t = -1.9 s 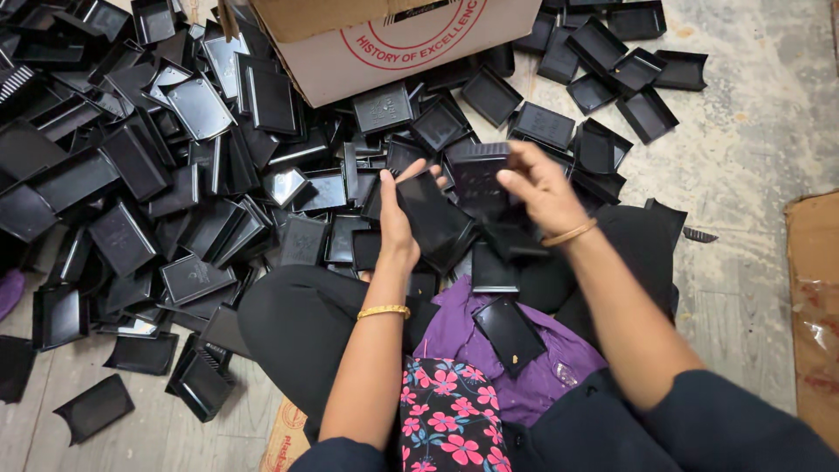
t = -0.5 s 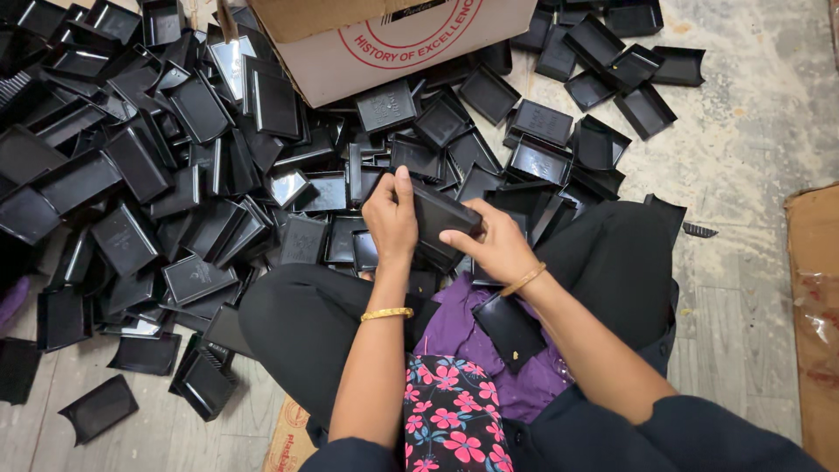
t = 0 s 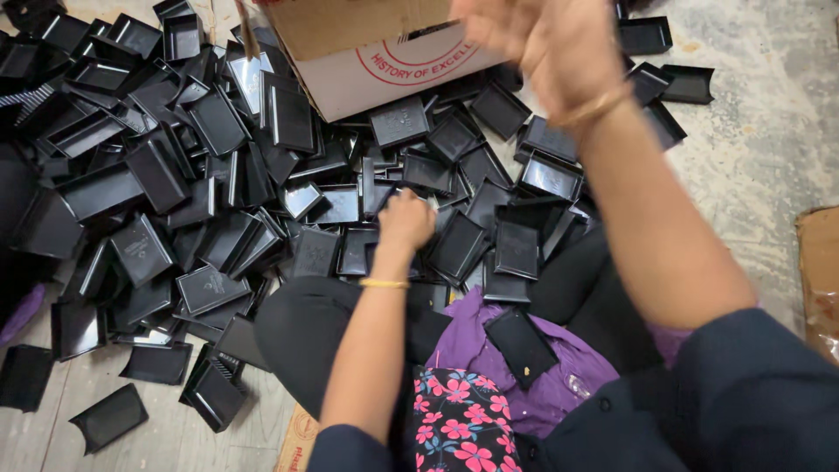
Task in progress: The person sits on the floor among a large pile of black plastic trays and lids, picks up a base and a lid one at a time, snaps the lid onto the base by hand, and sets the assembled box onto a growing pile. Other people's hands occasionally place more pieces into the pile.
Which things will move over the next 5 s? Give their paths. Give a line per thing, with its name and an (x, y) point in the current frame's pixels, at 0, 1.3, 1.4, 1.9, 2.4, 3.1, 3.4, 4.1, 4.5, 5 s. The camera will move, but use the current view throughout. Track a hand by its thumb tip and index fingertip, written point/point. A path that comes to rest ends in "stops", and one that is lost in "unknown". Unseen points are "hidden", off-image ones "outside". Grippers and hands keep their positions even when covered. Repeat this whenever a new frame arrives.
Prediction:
black plastic tray: hidden (423, 199) (426, 203) (430, 219) hidden hidden hidden hidden hidden hidden
black ribbed plastic lid: hidden hidden hidden hidden hidden (457, 187) (447, 183) (433, 195) (437, 205) (443, 210)
black plastic tray: hidden hidden hidden hidden hidden hidden hidden (457, 182) (446, 204) (440, 223)
left hand: (426, 205)/(423, 203) (396, 162)/(429, 150) (400, 163)/(432, 151) (383, 164)/(398, 182) (430, 195)/(431, 190) (433, 169)/(444, 153) (450, 169)/(461, 164) (404, 152)/(436, 145) (401, 155)/(437, 167) (386, 160)/(413, 185)
right hand: (512, 14)/(485, 24) (450, 221)/(459, 183) (443, 231)/(451, 193) (444, 235)/(452, 211) (476, 82)/(470, 91) (482, 192)/(485, 183) (457, 199)/(471, 180) (459, 207)/(473, 159) (456, 222)/(445, 193) (449, 241)/(456, 212)

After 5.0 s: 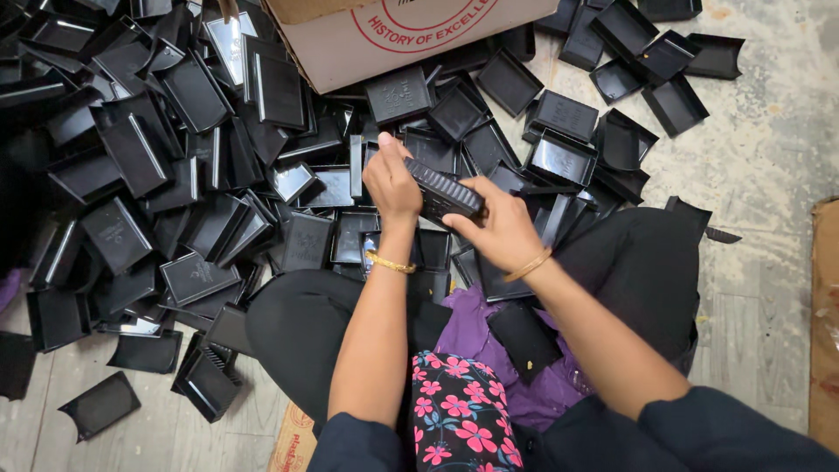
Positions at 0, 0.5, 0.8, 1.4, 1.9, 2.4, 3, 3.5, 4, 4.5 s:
black plastic tray: hidden hidden (339, 156) (403, 166) (411, 168) (431, 182) hidden hidden hidden hidden
black plastic tray: hidden hidden hidden hidden hidden hidden hidden hidden (358, 140) (394, 154)
black ribbed plastic lid: hidden hidden hidden hidden hidden hidden (419, 184) (419, 184) (410, 181) (427, 152)
left hand: (383, 136)/(411, 163) (365, 146)/(341, 137) (337, 161)/(318, 145) (366, 127)/(390, 123) (380, 128)/(413, 112) (397, 125)/(415, 135) (356, 124)/(368, 130) (405, 159)/(398, 168) (345, 140)/(320, 113) (357, 117)/(397, 104)

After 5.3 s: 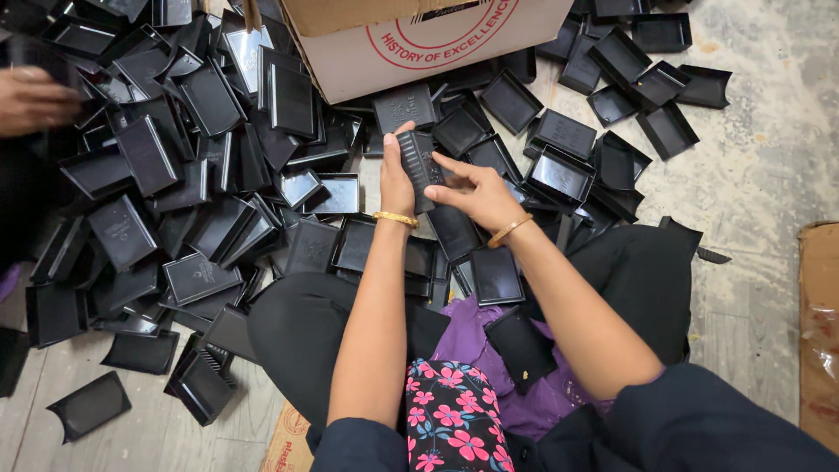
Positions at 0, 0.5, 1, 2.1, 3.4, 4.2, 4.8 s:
black plastic tray: (409, 173) (421, 189) hidden hidden hidden hidden hidden
black ribbed plastic lid: hidden hidden (457, 226) (433, 170) hidden hidden hidden
black ribbed plastic lid: hidden hidden hidden hidden hidden (408, 180) (418, 160)
left hand: (386, 135)/(412, 122) (377, 130)/(381, 154) (420, 216)/(423, 202) (388, 137)/(414, 132) (453, 247)/(438, 238) (414, 166)/(394, 141) (401, 160)/(387, 121)
right hand: (429, 196)/(432, 156) (430, 201)/(432, 184) unknown

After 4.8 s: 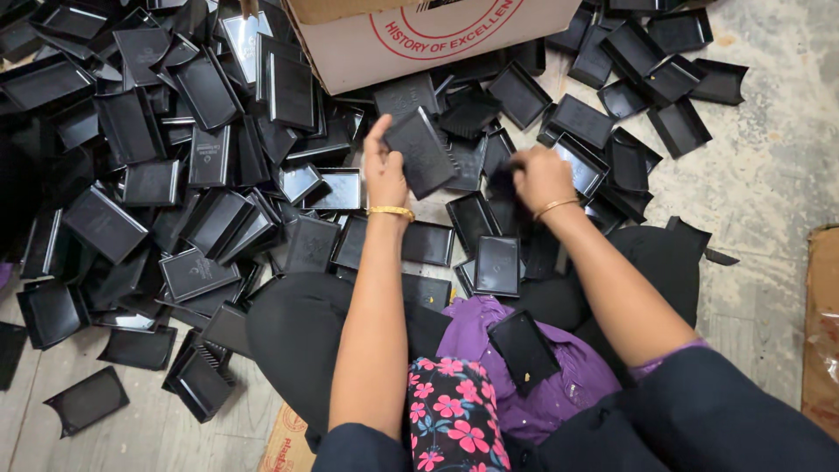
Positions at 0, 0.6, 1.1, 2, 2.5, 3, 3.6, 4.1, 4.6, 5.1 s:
black ribbed plastic lid: (421, 152) (432, 183) (441, 191) (437, 167) hidden hidden hidden hidden hidden hidden
black plastic tray: (505, 184) (458, 192) (457, 191) (443, 154) hidden hidden hidden hidden hidden hidden
black ribbed plastic lid: hidden hidden hidden hidden hidden hidden (445, 186) (418, 178) stops
black plastic tray: hidden hidden hidden hidden hidden hidden (481, 195) (438, 177) (435, 171) (419, 188)
left hand: (403, 152)/(389, 112) (408, 138)/(441, 136) (424, 142)/(458, 140) (373, 135)/(401, 139) (420, 152)/(404, 121) (421, 185)/(416, 125) (458, 205)/(437, 164) (400, 132)/(432, 134) (394, 131)/(427, 130) (378, 122)/(381, 143)
right hand: (509, 173)/(511, 163) (448, 206)/(465, 170) (449, 201)/(470, 167) (450, 183)/(476, 166) (441, 78)/(439, 63) (431, 145)/(413, 112) (501, 203)/(505, 196) (446, 178)/(453, 170) (429, 198)/(447, 158) (428, 204)/(435, 176)

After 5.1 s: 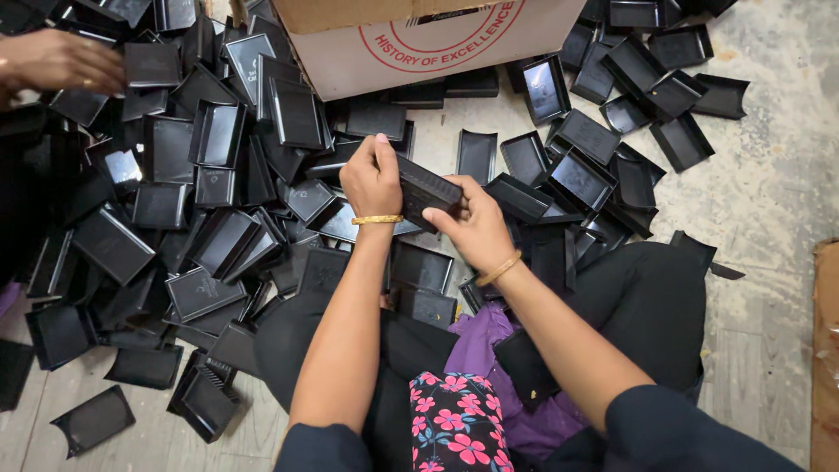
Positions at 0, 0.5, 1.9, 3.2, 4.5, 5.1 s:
black plastic tray: hidden (416, 203) (414, 179) hidden hidden hidden
black plastic lid: hidden (449, 198) (427, 174) hidden hidden hidden
black ribbed plastic lid: hidden hidden hidden (415, 203) (412, 166) (431, 176)
black notched plastic tray: (476, 155) (476, 155) (476, 155) (476, 155) (440, 180) (439, 176)
left hand: (382, 136)/(384, 156) (438, 200)/(419, 192) (390, 134)/(422, 129) (448, 206)/(440, 203) (380, 132)/(415, 128) (410, 133)/(434, 134)

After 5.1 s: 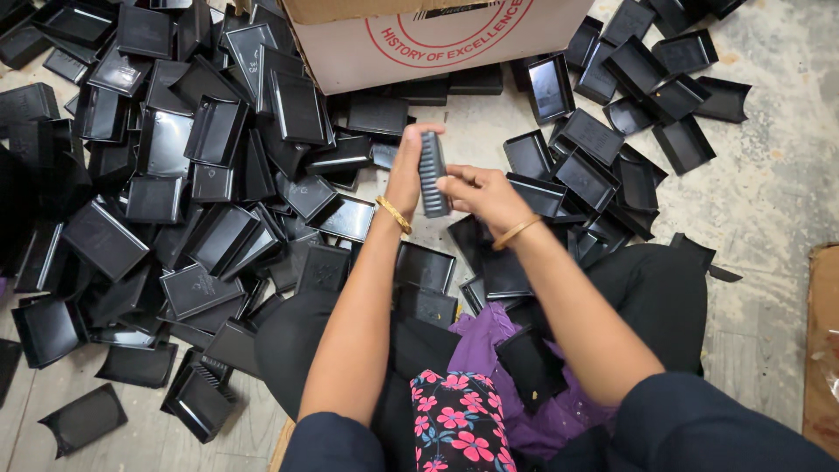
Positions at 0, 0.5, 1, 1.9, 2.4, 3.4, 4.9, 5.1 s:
black plastic tray: hidden hidden (413, 184) (404, 187) (435, 169) (433, 170) hidden hidden
black plastic lid: hidden hidden hidden (514, 165) (473, 161) (466, 177) hidden hidden
black plastic tray: hidden hidden hidden hidden hidden hidden (429, 271) (426, 211)
left hand: (411, 129)/(434, 131) (393, 122)/(396, 144) (416, 207)/(412, 196) (400, 180)/(382, 152) (417, 134)/(428, 119) (414, 133)/(439, 123) (426, 248)/(428, 230) (416, 196)/(419, 173)

